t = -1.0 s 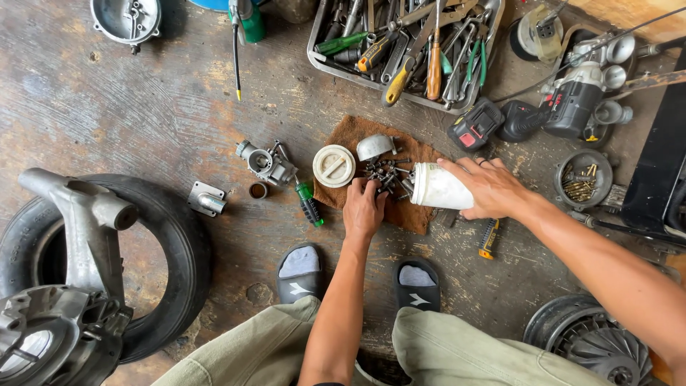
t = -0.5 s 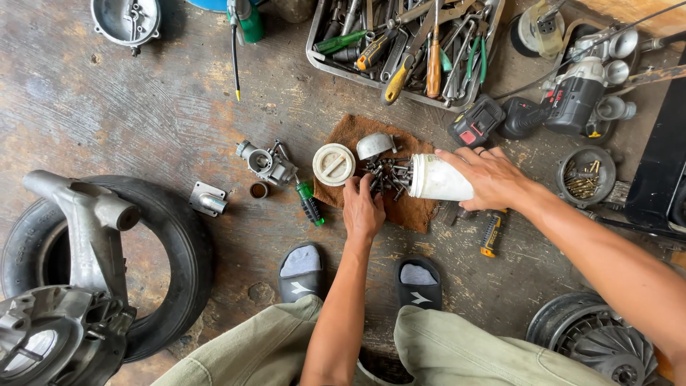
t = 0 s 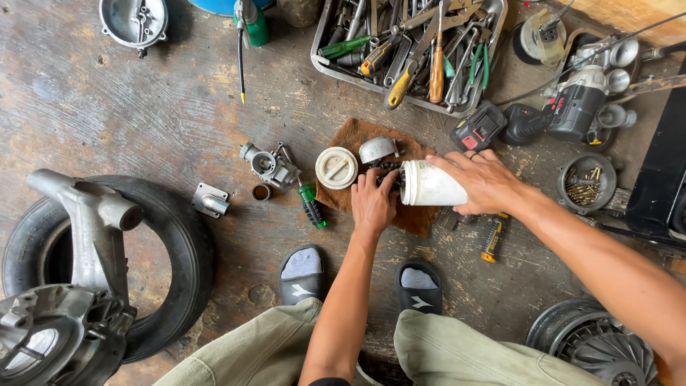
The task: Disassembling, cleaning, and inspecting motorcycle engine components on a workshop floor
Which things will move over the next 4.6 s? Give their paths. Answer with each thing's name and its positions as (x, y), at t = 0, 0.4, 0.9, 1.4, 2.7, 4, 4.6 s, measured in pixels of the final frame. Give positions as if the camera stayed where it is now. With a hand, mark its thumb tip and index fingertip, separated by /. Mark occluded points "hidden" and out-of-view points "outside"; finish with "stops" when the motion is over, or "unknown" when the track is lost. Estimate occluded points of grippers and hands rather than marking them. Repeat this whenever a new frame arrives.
left hand: (394, 192)/(393, 174) (382, 184)/(378, 176) (379, 183)/(376, 172) (395, 188)/(390, 177) (380, 187)/(375, 174) (384, 188)/(377, 175) (382, 182)/(376, 178)

